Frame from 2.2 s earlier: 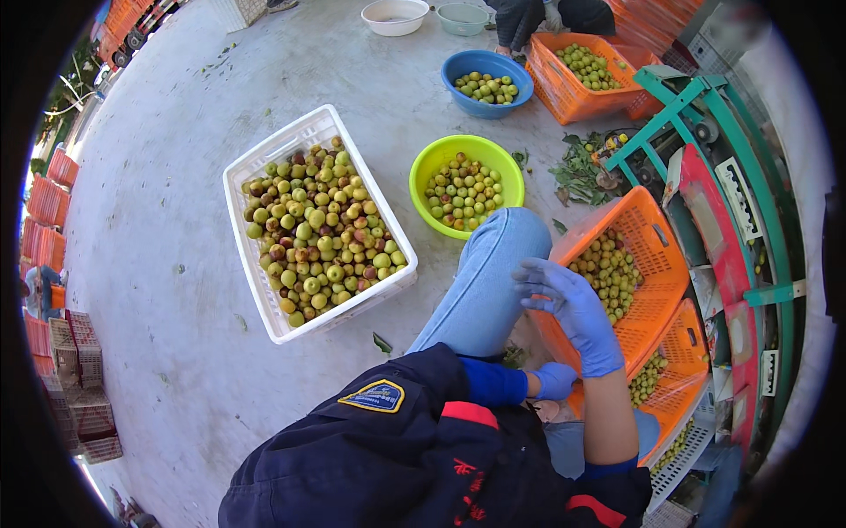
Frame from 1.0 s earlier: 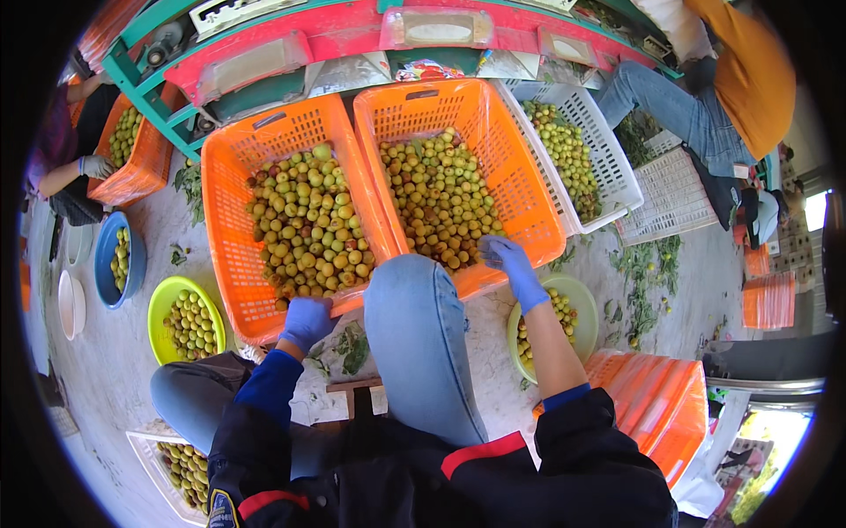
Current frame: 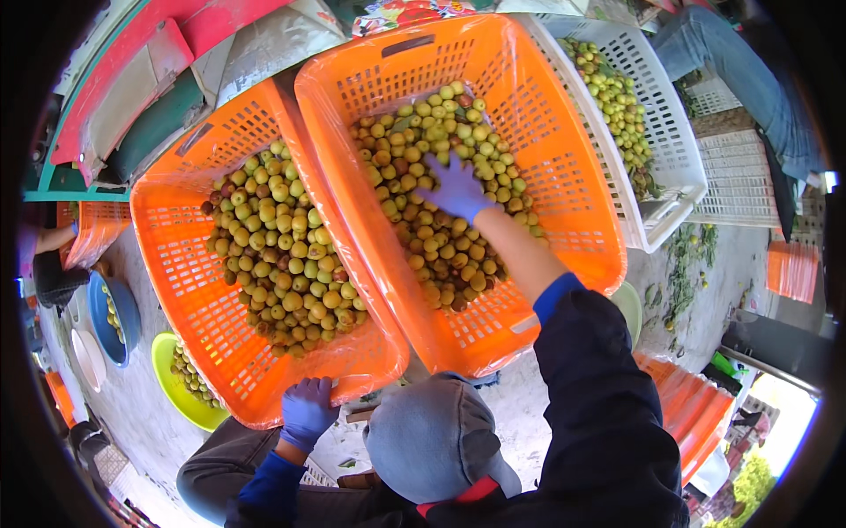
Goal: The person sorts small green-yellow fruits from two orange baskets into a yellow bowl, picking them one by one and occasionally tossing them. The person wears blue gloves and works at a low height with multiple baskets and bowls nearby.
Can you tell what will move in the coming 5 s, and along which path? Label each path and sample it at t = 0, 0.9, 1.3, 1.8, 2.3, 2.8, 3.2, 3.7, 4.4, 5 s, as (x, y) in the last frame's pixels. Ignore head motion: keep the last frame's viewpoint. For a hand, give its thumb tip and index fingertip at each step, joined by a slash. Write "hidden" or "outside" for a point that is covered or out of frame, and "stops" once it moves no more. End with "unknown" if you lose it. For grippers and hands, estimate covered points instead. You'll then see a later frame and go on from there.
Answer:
left hand: (333, 397)/(327, 387) (327, 390)/(323, 382) (327, 384)/(322, 378) (328, 391)/(325, 382) (328, 391)/(325, 383) (328, 391)/(324, 382) (328, 391)/(323, 381) (326, 385)/(321, 379) (318, 376)/(312, 376) (319, 373)/(313, 371)
right hand: (418, 194)/(430, 157) (401, 242)/(400, 200) (433, 312)/(428, 271) (480, 216)/(466, 205) (463, 234)/(450, 226) (443, 240)/(428, 234) (463, 281)/(455, 279) (618, 282)/(604, 257) (599, 343)/(607, 329) (577, 323)/(582, 311)

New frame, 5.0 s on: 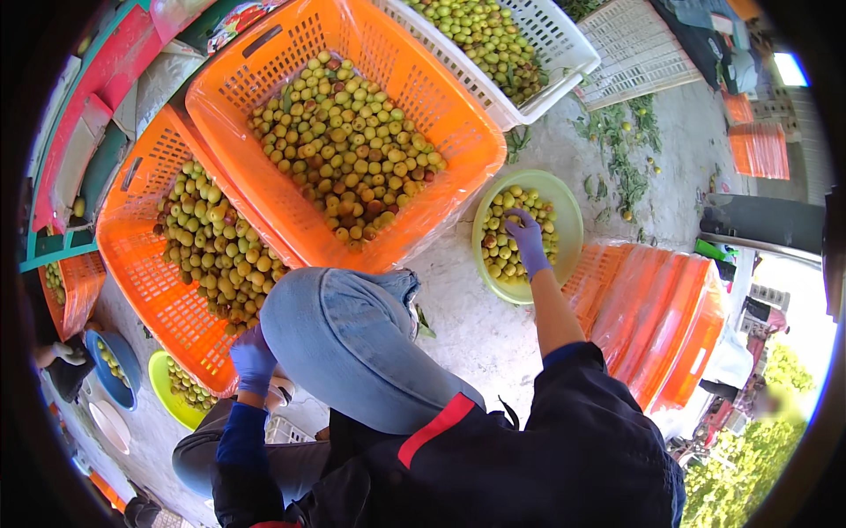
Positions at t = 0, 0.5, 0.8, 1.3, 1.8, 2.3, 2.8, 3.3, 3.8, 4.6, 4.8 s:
small pale green fruit: (513, 220) (489, 228) (485, 251) (444, 195) hidden hidden hidden hidden hidden hidden hidden
left hand: (270, 332)/(264, 331) (272, 325)/(262, 314) (270, 332)/(259, 319) (272, 318)/(265, 317) (266, 310)/(270, 324) (270, 327)/(272, 337) stops
right hand: (507, 225)/(508, 212) (478, 242)/(481, 212) (471, 260)/(474, 234) (449, 213)/(453, 175) (394, 160)/(389, 155) (383, 120)/(373, 112) (373, 134)/(356, 124) (371, 146)/(362, 142) (324, 139)/(320, 137) (301, 152)/(303, 146) (303, 152)/(302, 150)

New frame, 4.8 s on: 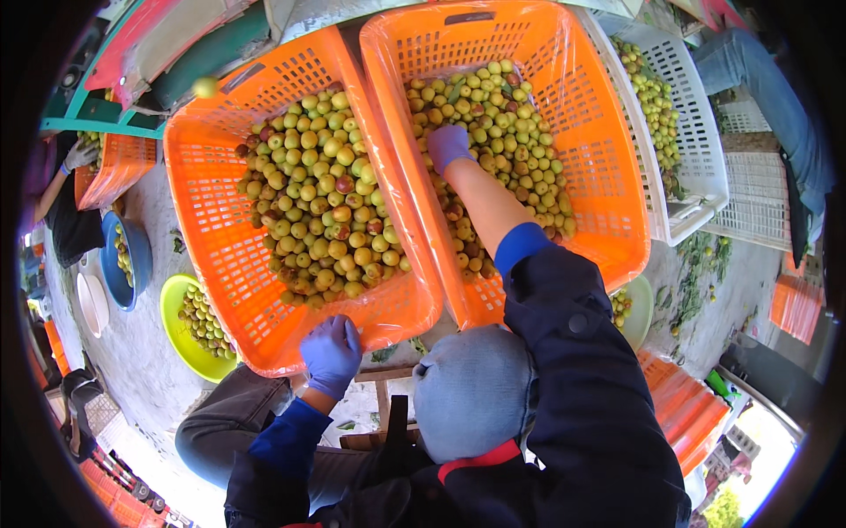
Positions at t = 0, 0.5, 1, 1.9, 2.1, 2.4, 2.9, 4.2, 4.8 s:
round green fruit: hidden (429, 240) (276, 437) hidden hidden hidden hidden hidden hidden
blemished yellow fruit: hidden (468, 242) (325, 468) (453, 439) (409, 449) (180, 447) hidden hidden hidden
small green fruit: hidden hidden (363, 482) (486, 446) (447, 453) hidden hidden hidden hidden
left hand: (349, 324)/(346, 330) (375, 325)/(340, 283) (268, 454)/(268, 409) (420, 463)/(445, 394) (408, 475)/(408, 434) (190, 459)/(172, 436) (214, 455)/(209, 450) (336, 326)/(336, 329) (336, 328)/(337, 330)
right hand: (439, 150)/(436, 147) (438, 264)/(431, 222) (324, 474)/(287, 453) (430, 455)/(450, 420) (406, 459)/(413, 428) (602, 355)/(613, 326) (613, 308)/(621, 301) (532, 148)/(531, 125) (517, 113)/(512, 116)

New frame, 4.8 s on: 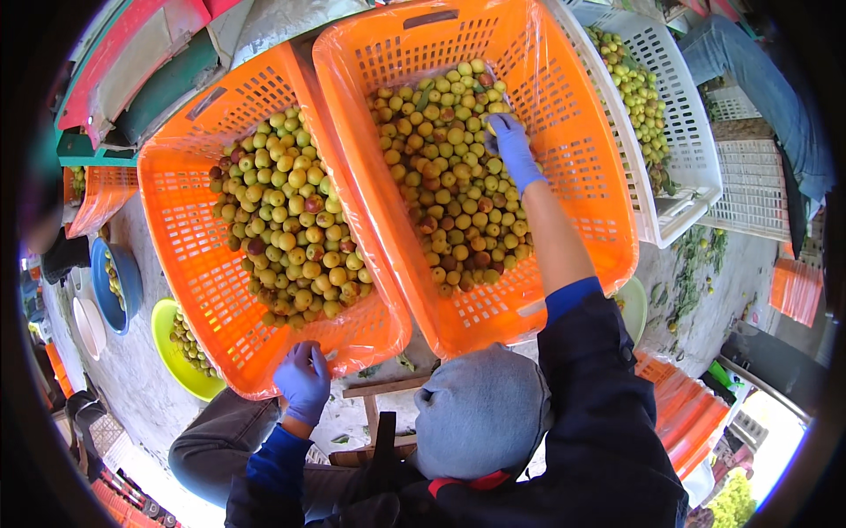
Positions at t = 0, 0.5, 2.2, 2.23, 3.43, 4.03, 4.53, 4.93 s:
handful of green-yellow fruits: (493, 127) (455, 134) hidden hidden hidden (450, 148) (628, 282) hidden
left hand: (315, 349)/(316, 351) (316, 349)/(316, 350) (317, 354)/(317, 350) (316, 354)/(317, 350) (316, 346)/(317, 346) (319, 346)/(319, 348) (324, 337)/(321, 342) (327, 327)/(324, 337)
right hand: (492, 116)/(488, 119) (473, 110)/(446, 113) (407, 145)/(414, 128) (405, 151)/(411, 134) (440, 153)/(454, 146) (441, 155)/(436, 150) (629, 271)/(621, 253) (630, 322)/(634, 310)

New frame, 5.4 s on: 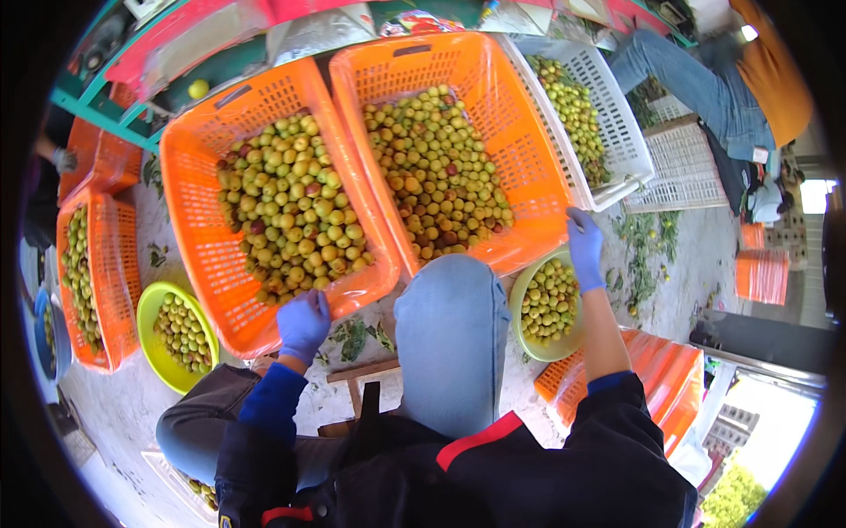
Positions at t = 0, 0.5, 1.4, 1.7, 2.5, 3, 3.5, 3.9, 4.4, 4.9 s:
left hand: (322, 294)/(317, 303) (313, 307)/(310, 313) (313, 307)/(312, 310) (314, 308)/(312, 311) (314, 304)/(312, 311) (315, 309)/(313, 314) (315, 312)/(313, 313) (318, 313)/(316, 313) (318, 318)/(317, 316) (319, 321)/(319, 317)
right hand: (570, 222)/(570, 210) (499, 200)/(495, 194) (463, 196)/(468, 185) (465, 202)/(471, 193) (584, 245)/(580, 245) (494, 226)/(493, 222) (498, 236)/(500, 230) (464, 179)/(459, 181) (368, 121)/(359, 116) (365, 126)/(364, 124)

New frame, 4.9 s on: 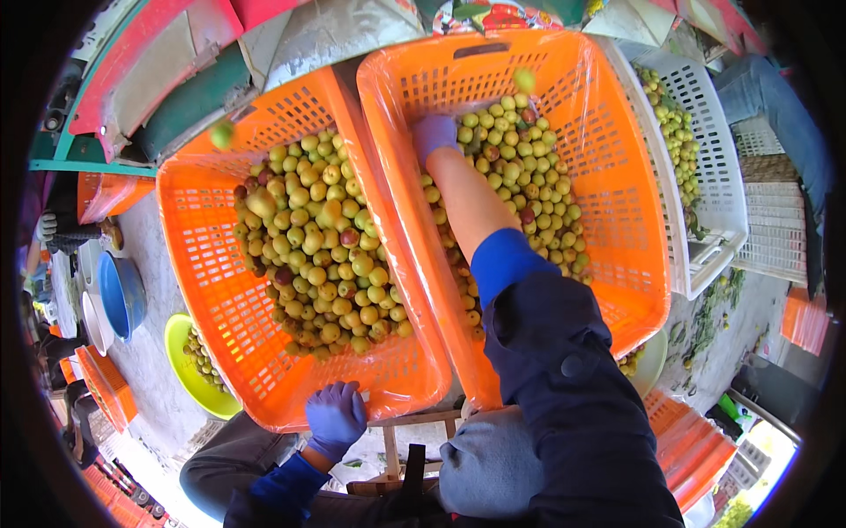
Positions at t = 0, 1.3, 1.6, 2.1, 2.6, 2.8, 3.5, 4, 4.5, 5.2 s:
handful of green-yellow fruits: hidden hidden hidden hidden hidden hidden hidden hidden (478, 283) (603, 317)
left hand: (356, 396)/(356, 389) (357, 379)/(354, 381) (351, 384)/(351, 385) (351, 387)/(351, 385) (352, 387)/(351, 383) (353, 386)/(352, 384) (352, 385)/(351, 382) (351, 385)/(350, 383) (352, 383)/(351, 382) (353, 375)/(348, 378)
right hand: (422, 136)/(421, 132) (493, 243)/(493, 221) (478, 244)/(482, 236) (535, 201)/(526, 189) (490, 190)/(486, 179) (486, 202)/(485, 188) (462, 260)/(452, 257) (472, 297)/(464, 289) (467, 303)/(464, 280) (597, 324)/(591, 302)

